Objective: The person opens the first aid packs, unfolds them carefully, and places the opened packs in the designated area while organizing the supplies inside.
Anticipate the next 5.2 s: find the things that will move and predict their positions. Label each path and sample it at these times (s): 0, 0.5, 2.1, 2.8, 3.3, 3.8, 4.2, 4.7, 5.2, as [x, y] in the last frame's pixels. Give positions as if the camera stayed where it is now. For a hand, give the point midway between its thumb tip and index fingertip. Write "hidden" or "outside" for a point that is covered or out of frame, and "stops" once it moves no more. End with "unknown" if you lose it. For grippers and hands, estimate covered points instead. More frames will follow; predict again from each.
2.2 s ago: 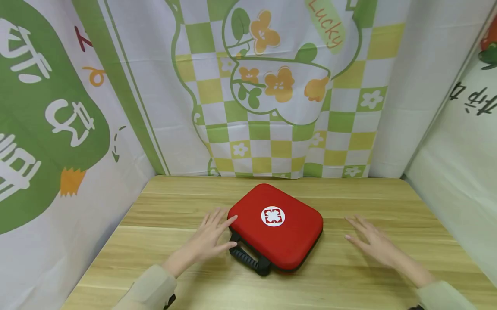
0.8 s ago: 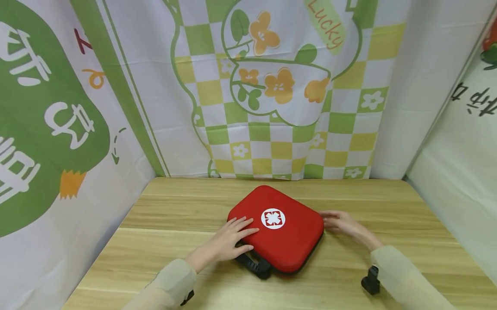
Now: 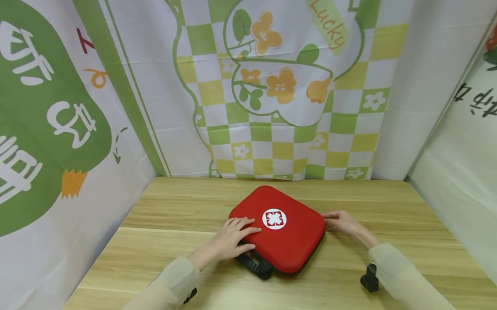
red first aid case: [277, 229] [277, 229] [277, 228] [277, 228] [279, 232] [280, 234] [275, 236] [271, 243] [271, 242]
right hand: [324, 218] [326, 223] [322, 257] [313, 271] [333, 254] [337, 237] [330, 226] [320, 220] [322, 223]

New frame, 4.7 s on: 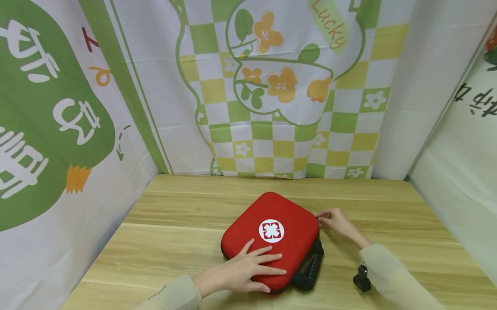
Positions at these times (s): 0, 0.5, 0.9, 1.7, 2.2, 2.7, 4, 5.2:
red first aid case: [271, 239] [271, 239] [271, 239] [271, 233] [271, 227] [272, 226] [287, 230] [270, 235]
right hand: [320, 218] [322, 221] [326, 230] unknown

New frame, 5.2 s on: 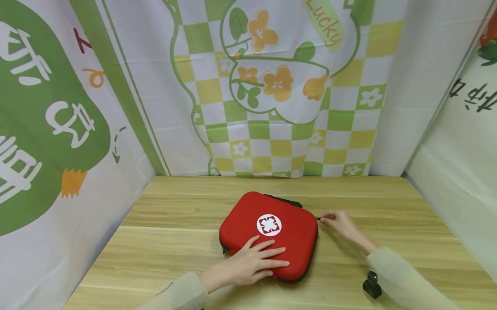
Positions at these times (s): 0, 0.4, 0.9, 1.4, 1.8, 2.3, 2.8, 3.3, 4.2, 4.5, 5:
left hand: [283, 267] [285, 266] [288, 262] [291, 257] [291, 257] [291, 257] [292, 257] [292, 257] [276, 248] [263, 240] [253, 236]
right hand: [322, 218] [318, 217] [321, 245] [317, 269] [303, 276] [297, 276] [306, 248] [304, 203] [312, 209] [316, 220] [319, 241]

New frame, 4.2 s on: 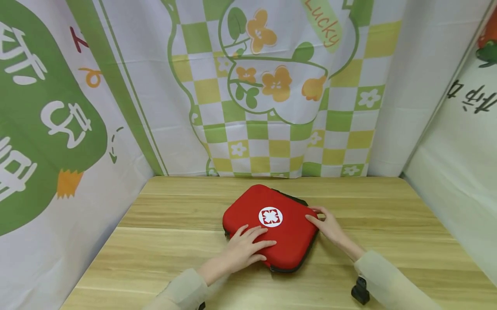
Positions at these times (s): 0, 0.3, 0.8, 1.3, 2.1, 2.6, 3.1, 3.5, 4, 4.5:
red first aid case: [270, 226] [272, 228] [277, 233] [274, 238] [276, 239] [276, 239] [276, 238] [276, 239] [278, 235] [276, 231]
left hand: [274, 249] [261, 241] [252, 237] [259, 235] [271, 261] [272, 264] [272, 265] [273, 264] [272, 259] [265, 251]
right hand: [311, 210] [314, 221] [318, 242] [315, 259] [315, 231] [312, 232] [312, 233] [315, 229] [315, 220] [300, 205]

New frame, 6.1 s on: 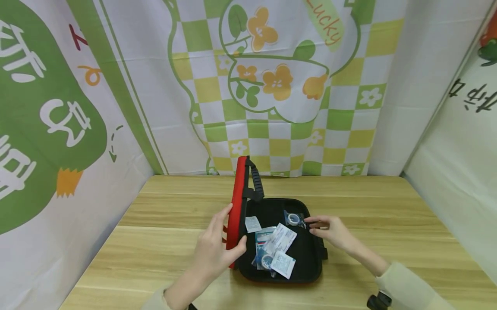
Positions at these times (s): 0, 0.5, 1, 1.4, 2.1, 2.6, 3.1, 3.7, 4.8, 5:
red first aid case: [270, 232] [259, 231] [250, 231] [250, 232] [269, 239] [278, 244] stops
left hand: [243, 220] [212, 221] [190, 223] [184, 227] [195, 246] [202, 262] [204, 267] [202, 253] [268, 223] [276, 220]
right hand: [310, 224] [314, 234] [315, 235] [321, 236] [346, 240] [354, 241] stops

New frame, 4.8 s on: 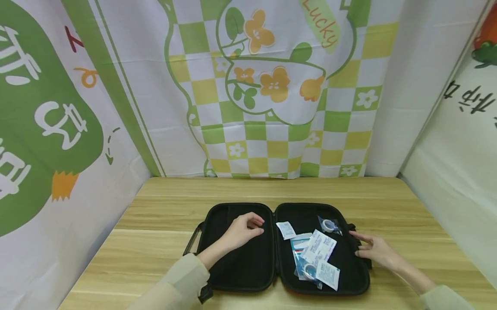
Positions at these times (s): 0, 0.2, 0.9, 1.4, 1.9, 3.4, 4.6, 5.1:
small white and blue wipe packet: [286, 230] [286, 230] [286, 230] [286, 230] [288, 231] [255, 214] [217, 209] [221, 211]
left hand: [266, 225] [274, 222] [289, 226] [291, 232] [290, 231] [254, 208] [216, 205] [218, 208]

